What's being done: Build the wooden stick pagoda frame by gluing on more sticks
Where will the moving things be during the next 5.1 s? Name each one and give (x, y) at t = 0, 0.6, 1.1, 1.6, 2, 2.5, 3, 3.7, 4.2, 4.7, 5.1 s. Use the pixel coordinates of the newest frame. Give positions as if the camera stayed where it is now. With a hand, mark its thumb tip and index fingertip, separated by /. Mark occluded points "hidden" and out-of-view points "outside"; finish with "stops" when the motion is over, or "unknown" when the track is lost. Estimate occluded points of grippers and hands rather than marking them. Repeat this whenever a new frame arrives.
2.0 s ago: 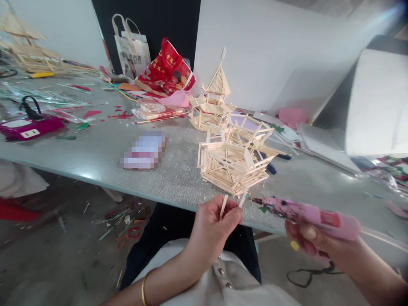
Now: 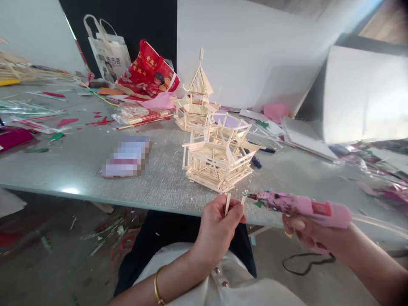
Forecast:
pink hot glue gun: (305, 208) (317, 209) (327, 210) (344, 205) (345, 204) (341, 203) (345, 202) (354, 193) (347, 177) (316, 164) (308, 166)
short wooden stick: (228, 203) (242, 207) (248, 204) (264, 190) (267, 194) (269, 190) hidden hidden hidden hidden (320, 215)
short wooden stick: (244, 200) (252, 203) (255, 197) (270, 187) (277, 189) (275, 191) (283, 183) (301, 185) (285, 178) (272, 173) (272, 173)
left hand: (243, 203)/(240, 214) (248, 207)/(247, 217) (254, 205)/(252, 213) (273, 191)/(269, 199) (281, 193)/(278, 200) (277, 190)/(275, 198) (278, 186)/(284, 185) (288, 186)/(292, 185) (278, 172)/(278, 170) (299, 207)/(318, 190) (300, 209)/(312, 188)

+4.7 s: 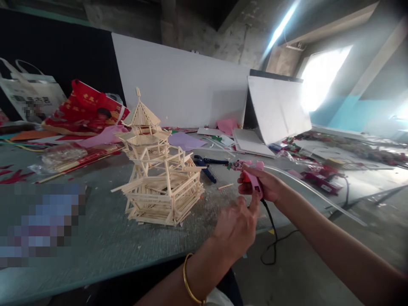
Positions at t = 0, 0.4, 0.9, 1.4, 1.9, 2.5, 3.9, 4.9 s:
pink hot glue gun: (251, 171) (242, 175) (243, 175) (244, 172) (251, 172) (245, 166) (242, 167) (238, 171)
short wooden stick: hidden (261, 217) (256, 222) (252, 227) (247, 233) (243, 234) (244, 219) (248, 224)
left hand: (246, 215)/(256, 193) (247, 217)/(251, 194) (240, 225)/(249, 196) (238, 227)/(249, 200) (228, 231)/(238, 205) (226, 234)/(236, 209) (237, 216)/(244, 205) (237, 223)/(247, 209)
right hand: (244, 167)/(243, 176) (238, 171)/(238, 183) (239, 169)/(237, 182) (240, 166)/(237, 181) (249, 165)/(242, 179) (242, 158)/(241, 170) (232, 164)/(231, 170) unknown

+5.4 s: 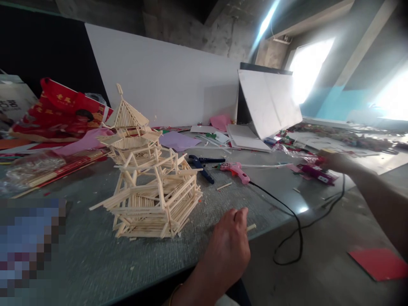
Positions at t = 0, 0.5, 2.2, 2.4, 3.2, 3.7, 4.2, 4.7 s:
pink hot glue gun: (237, 170) (237, 170) (236, 173) (239, 174) (250, 158) (246, 159) (246, 158) (240, 158)
short wooden stick: (251, 227) (254, 231) (255, 232) (248, 219) (236, 175) (234, 176) (233, 175) (229, 174)
left hand: (242, 228)/(249, 213) (242, 232)/(252, 218) (243, 233)/(253, 217) (242, 222)/(249, 209) (251, 173)/(250, 173) (247, 171)/(248, 170) (244, 169)/(247, 167) (241, 168)/(243, 167)

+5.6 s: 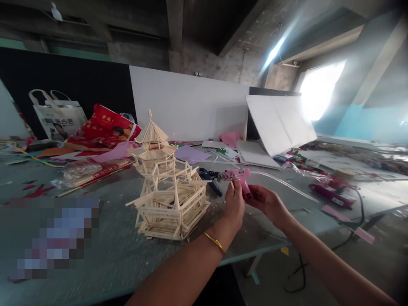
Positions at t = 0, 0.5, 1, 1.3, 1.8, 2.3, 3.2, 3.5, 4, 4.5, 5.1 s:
pink hot glue gun: (240, 178) (242, 180) (243, 179) (244, 179) (244, 181) (251, 181) (258, 178) (261, 179) (262, 180) (262, 180) (254, 176)
short wooden stick: (233, 186) (233, 185) (233, 184) (233, 184) (235, 187) (240, 188) (245, 193) (247, 195) (249, 197) (249, 197) (241, 187)
right hand: (246, 199)/(244, 188) (251, 193)/(248, 191) (266, 198)/(263, 200) (284, 189)/(280, 182) (264, 179)/(260, 180) (270, 181)/(268, 185) (283, 185)/(280, 185) (284, 185)/(280, 190) (285, 187)/(283, 194) (287, 188)/(283, 190) (278, 188)/(274, 177)

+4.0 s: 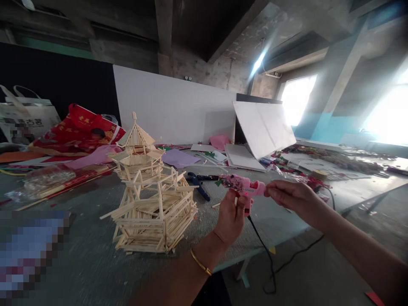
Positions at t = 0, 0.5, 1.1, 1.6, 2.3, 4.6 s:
pink hot glue gun: (245, 186) (245, 186) (238, 182) (231, 185) (234, 168) (209, 182)
short wooden stick: (235, 201) (235, 201) (228, 192) (225, 193) hidden (44, 293)
left hand: (244, 197)/(247, 199) (244, 198)/(247, 200) (237, 187)/(239, 192) (233, 189)/(235, 193) (232, 197)/(238, 206) (84, 265)/(85, 276)
right hand: (269, 190)/(267, 198) (270, 192)/(266, 193) (262, 191)/(258, 181) (240, 197)/(234, 196) (233, 170)/(229, 170) unknown

